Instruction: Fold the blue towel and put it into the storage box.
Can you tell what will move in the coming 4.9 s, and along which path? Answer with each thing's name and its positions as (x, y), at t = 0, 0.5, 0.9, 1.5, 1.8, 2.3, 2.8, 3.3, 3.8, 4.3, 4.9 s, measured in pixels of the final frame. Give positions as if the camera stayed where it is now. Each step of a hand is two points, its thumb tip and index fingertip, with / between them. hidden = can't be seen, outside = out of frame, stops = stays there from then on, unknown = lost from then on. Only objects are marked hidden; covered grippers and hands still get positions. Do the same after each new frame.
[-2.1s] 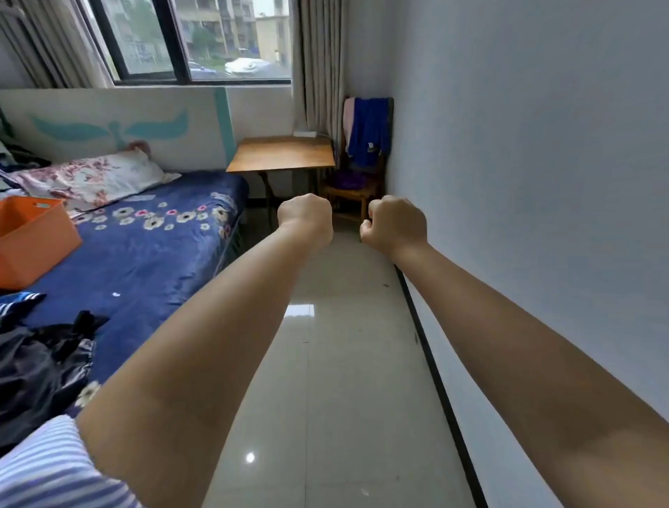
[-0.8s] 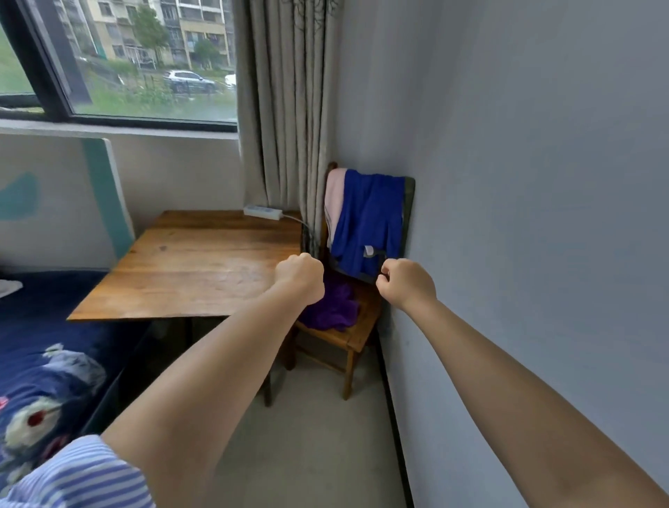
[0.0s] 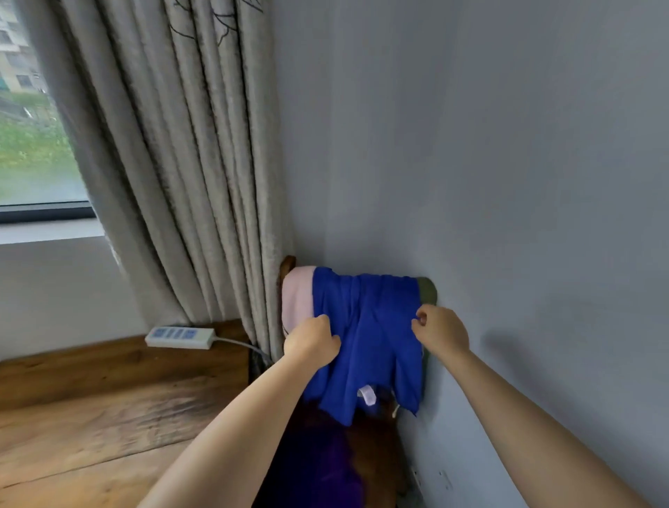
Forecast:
blue towel: (370, 337) (382, 332) (377, 328) (281, 283) (114, 431) outside outside outside outside outside outside
left hand: (334, 329)/(325, 323) (373, 285)/(363, 291) (364, 270)/(363, 273) (166, 210)/(158, 218) outside outside outside outside outside outside outside
right hand: (418, 318)/(419, 320) (408, 288)/(415, 281) (415, 284)/(414, 287) (261, 206)/(260, 202) (87, 372)/(85, 370) (30, 451)/(29, 455) outside (39, 476)/(38, 500) outside outside outside

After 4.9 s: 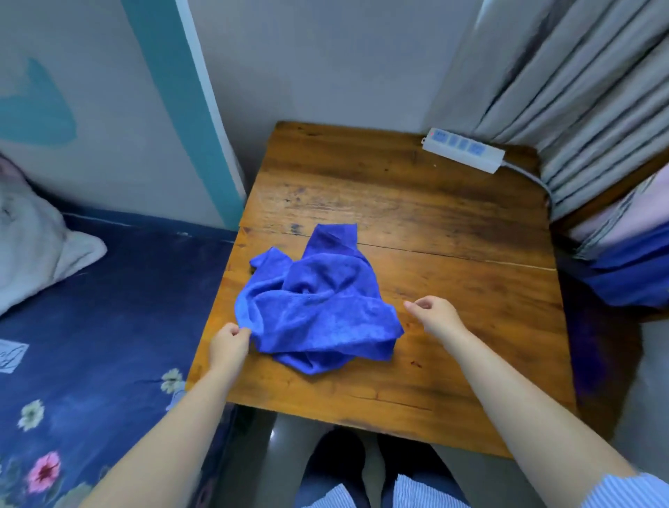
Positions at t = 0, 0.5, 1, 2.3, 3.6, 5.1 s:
blue towel: (318, 304) (332, 284) outside (377, 309) (388, 290) (385, 306)
left hand: (243, 333)/(240, 341) (221, 221)/(229, 223) outside (282, 352)/(274, 350) (339, 225)/(339, 225) (325, 231)/(312, 227)
right hand: (403, 305)/(410, 311) (408, 219)/(400, 224) outside (472, 387)/(477, 390) (445, 268)/(444, 262) (477, 264)/(478, 262)

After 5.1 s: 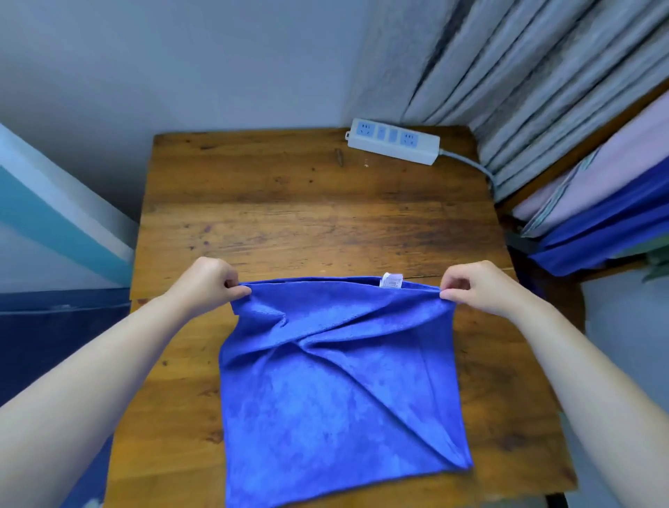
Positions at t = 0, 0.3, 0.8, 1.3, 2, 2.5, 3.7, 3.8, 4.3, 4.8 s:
blue towel: (343, 382) (318, 395) (270, 331) (252, 331) (226, 367) (246, 339) (271, 211) (258, 148) (271, 230) (285, 335)
left hand: (247, 287)/(225, 295) (204, 272)/(181, 294) outside outside outside outside outside outside (113, 269)/(107, 253) (175, 433)/(186, 415)
right hand: (440, 296)/(442, 298) (443, 322)/(450, 335) (494, 304)/(499, 322) (483, 312)/(496, 320) (428, 339)/(417, 323) (481, 245)/(491, 236) (522, 26)/(510, 16) (543, 39)/(530, 3) (441, 282)/(440, 293) (410, 446)/(411, 452)

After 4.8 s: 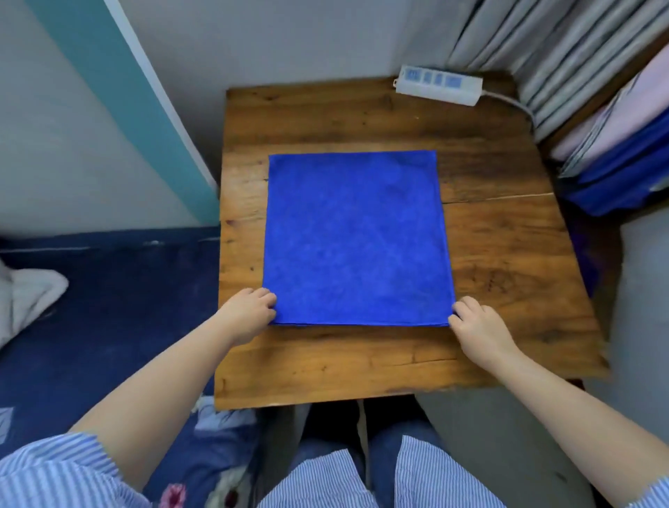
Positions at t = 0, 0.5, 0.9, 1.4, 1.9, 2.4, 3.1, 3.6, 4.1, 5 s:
blue towel: (355, 239) (355, 246) (356, 245) (356, 245) (356, 245) (356, 244) (360, 282) (357, 292) stops
left hand: (271, 314)/(275, 306) (290, 312)/(267, 321) (325, 295)/(309, 281) (325, 206)/(316, 190) (303, 172)/(292, 160) (278, 170)/(281, 164) (263, 306)/(261, 305) (240, 361)/(254, 349) (312, 278)/(309, 274) (314, 269)/(301, 257)
right hand: (463, 323)/(463, 332) (416, 309)/(430, 313) (378, 308)/(386, 284) (363, 214)/(364, 197) (408, 175)/(413, 159) (437, 159)/(430, 159) (469, 296)/(466, 301) (467, 335)/(458, 339) (378, 293)/(373, 287) (431, 329)/(459, 310)

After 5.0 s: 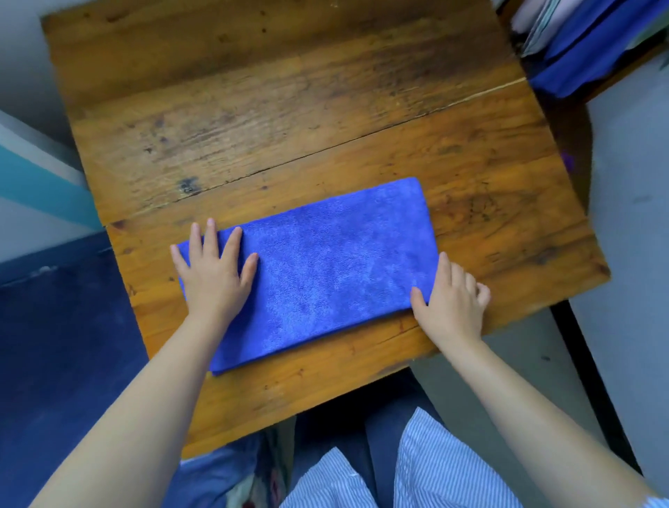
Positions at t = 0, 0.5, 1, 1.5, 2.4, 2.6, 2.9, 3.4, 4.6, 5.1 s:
blue towel: (314, 270) (332, 268) (357, 256) (469, 188) (436, 225) (433, 226) (431, 229) (435, 235) (429, 236) (432, 231)
left hand: (254, 256)/(235, 241) (386, 200)/(397, 173) (409, 157)/(429, 160) (453, 48)/(461, 52) (353, 232)/(359, 235) (345, 246)/(360, 241) (343, 257)/(351, 255) (425, 178)/(415, 158) (356, 242)/(345, 260) (354, 262)/(352, 262)
right hand: (415, 289)/(442, 257) (416, 288)/(433, 274) (450, 258)/(459, 248) (590, 121)/(587, 109) (482, 287)/(471, 285) (476, 297)/(464, 294) (483, 307)/(462, 300) (448, 202)/(460, 170) (405, 171)/(389, 141) (414, 169)/(406, 160)

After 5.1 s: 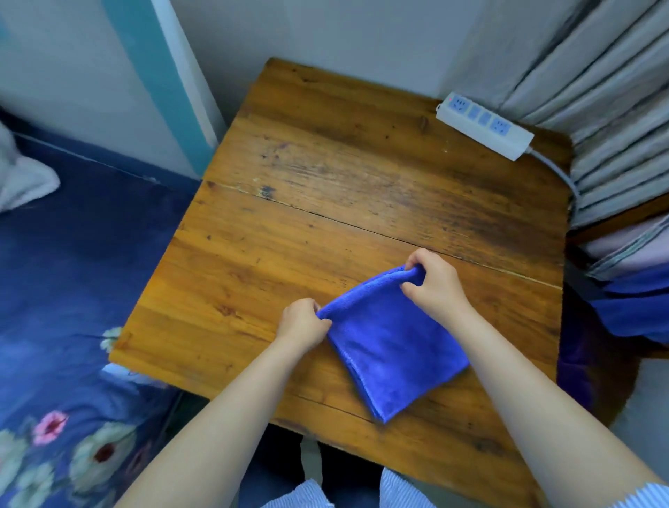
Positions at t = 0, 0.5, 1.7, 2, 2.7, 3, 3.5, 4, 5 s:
blue towel: (393, 337) (140, 332) outside hidden outside outside outside outside outside
left hand: (323, 318)/(322, 317) outside unknown
right hand: (409, 283)/(405, 271) (172, 337)/(154, 316) unknown

